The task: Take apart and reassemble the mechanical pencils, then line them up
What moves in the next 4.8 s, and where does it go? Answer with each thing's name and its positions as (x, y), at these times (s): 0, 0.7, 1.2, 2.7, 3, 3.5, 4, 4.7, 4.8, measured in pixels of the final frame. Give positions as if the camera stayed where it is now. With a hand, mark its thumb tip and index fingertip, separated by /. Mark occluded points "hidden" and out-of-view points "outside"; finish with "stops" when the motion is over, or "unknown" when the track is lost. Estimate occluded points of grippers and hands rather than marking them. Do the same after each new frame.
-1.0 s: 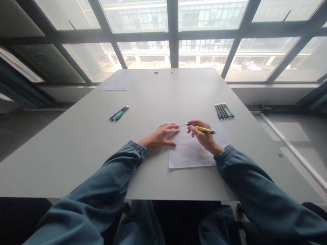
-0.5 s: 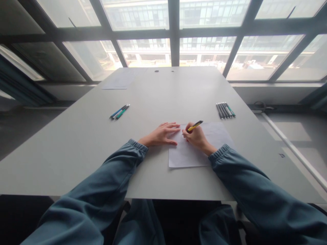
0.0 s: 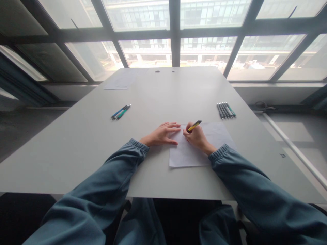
yellow mechanical pencil: (193, 127) (201, 122) (189, 131) (171, 120) (172, 121) (189, 112) (215, 112) (217, 111) (217, 111)
left hand: (178, 145)/(182, 130) (178, 136)/(180, 122) (185, 148)/(190, 140) (177, 124)/(174, 124) (177, 125)/(175, 125) (179, 130)/(180, 124) (179, 136)/(181, 133) stops
right hand: (184, 131)/(187, 132) (199, 125)/(198, 115) (190, 134)/(183, 126) (183, 132)/(184, 134) (182, 135)/(183, 138) (197, 122)/(198, 127) (220, 119)/(219, 121) stops

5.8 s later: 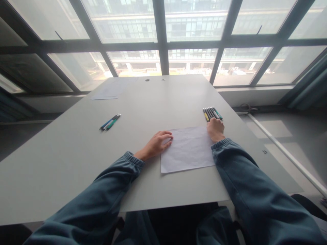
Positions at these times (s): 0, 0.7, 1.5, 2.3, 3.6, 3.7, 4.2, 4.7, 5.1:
green mechanical pencil with black grip: (113, 122) (113, 122) (113, 122) (113, 122) (164, 129) (163, 130) (169, 135) (172, 132) (173, 128)
white sheet of paper: (189, 148) (189, 148) (180, 149) (177, 149) stops
left hand: (171, 142)/(174, 139) (171, 143)/(173, 139) (163, 141)/(167, 139) (114, 125)/(114, 122) (168, 132)/(167, 130) (170, 133)/(168, 133) (159, 134)/(158, 132) (161, 135)/(160, 133) (162, 129)/(162, 128)
right hand: (209, 123)/(210, 124) (217, 119)/(216, 121) (184, 143)/(182, 140) (179, 140)/(176, 139) (176, 139)/(174, 139) (173, 141)/(173, 140) (182, 136)/(180, 137) (186, 131)/(187, 130) (188, 128)/(189, 126)

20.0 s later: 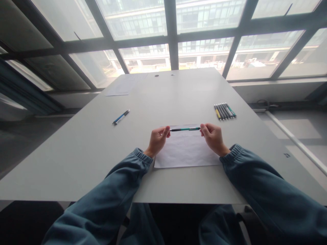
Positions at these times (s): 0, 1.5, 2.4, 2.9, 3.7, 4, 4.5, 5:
left hand: (170, 127)/(168, 139) (169, 127)/(168, 140) (169, 127)/(167, 140) (172, 128)/(171, 136) (173, 130)/(173, 129) (173, 130)/(173, 128) (173, 131)/(173, 132) (172, 131)/(170, 139)
right hand: (201, 124)/(202, 135) (201, 124)/(204, 137) (202, 124)/(205, 138) (201, 124)/(203, 136) (199, 126)/(199, 132) (197, 126)/(198, 130) stops

